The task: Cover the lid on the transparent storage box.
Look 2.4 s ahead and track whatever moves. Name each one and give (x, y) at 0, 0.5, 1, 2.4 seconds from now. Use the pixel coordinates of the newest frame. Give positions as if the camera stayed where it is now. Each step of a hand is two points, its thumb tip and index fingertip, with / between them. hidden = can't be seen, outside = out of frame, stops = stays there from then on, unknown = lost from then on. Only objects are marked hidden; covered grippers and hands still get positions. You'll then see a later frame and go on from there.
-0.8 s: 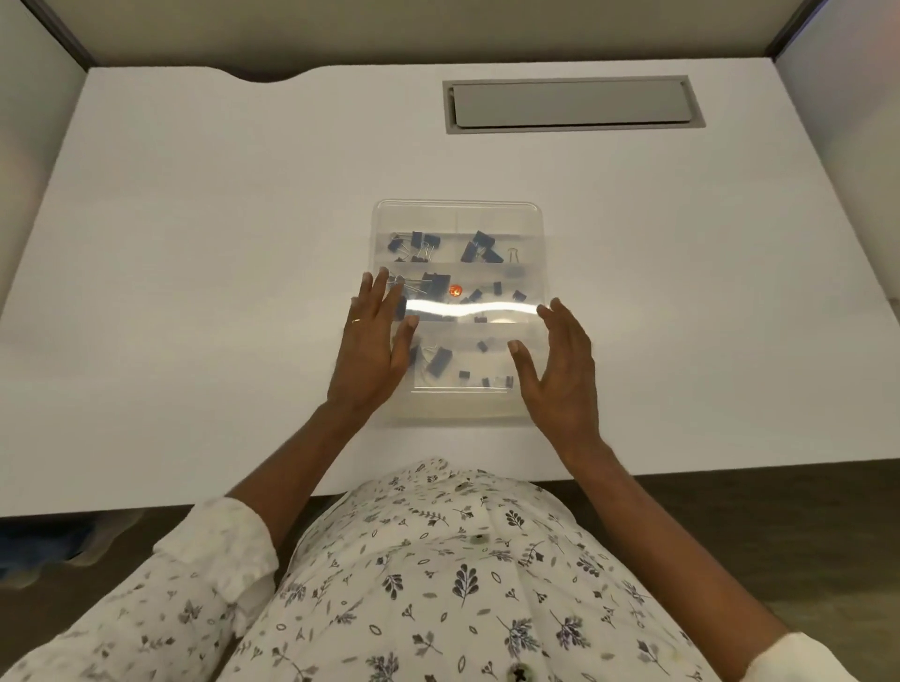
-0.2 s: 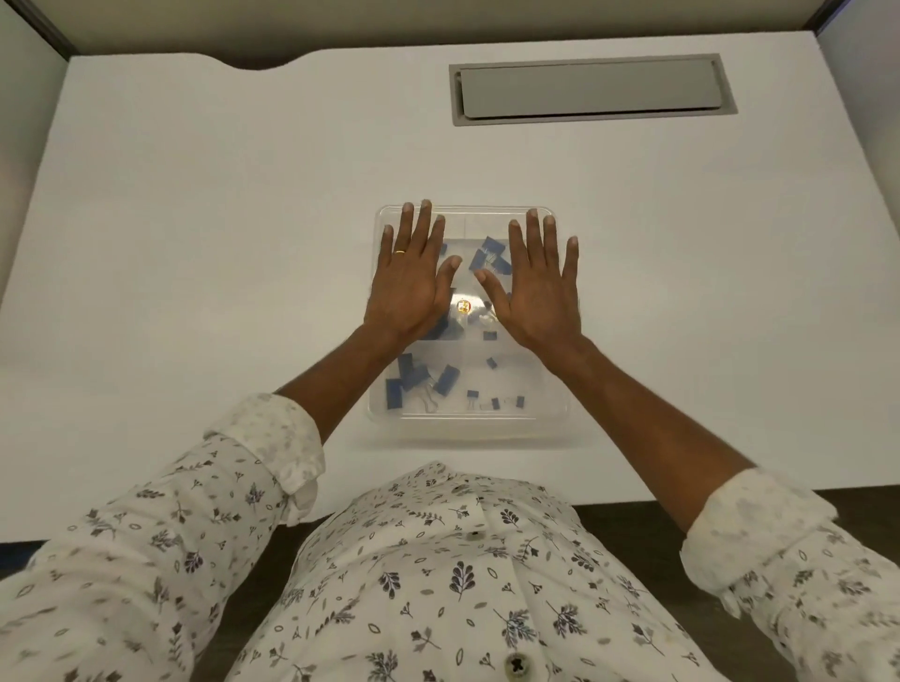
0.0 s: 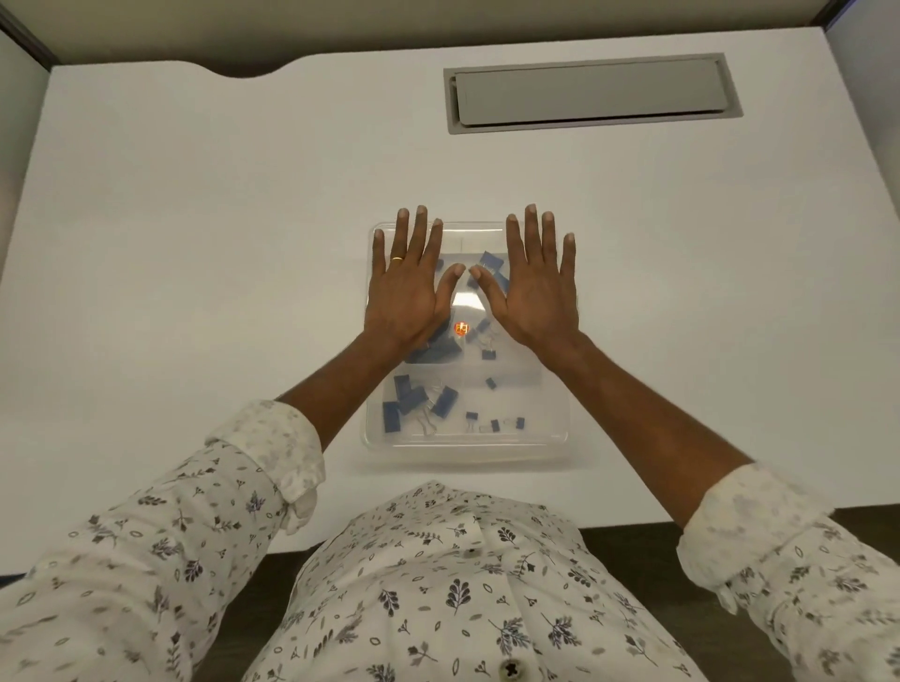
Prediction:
transparent plastic lid with orange sticker: (464, 332) (463, 330) (464, 328) (459, 315)
left hand: (462, 269)/(433, 219) (464, 270)/(434, 219) (463, 271)/(432, 220) (465, 359)/(438, 299)
right hand: (477, 272)/(518, 219) (475, 274)/(514, 221) (472, 273)/(515, 220) (486, 368)/(516, 310)

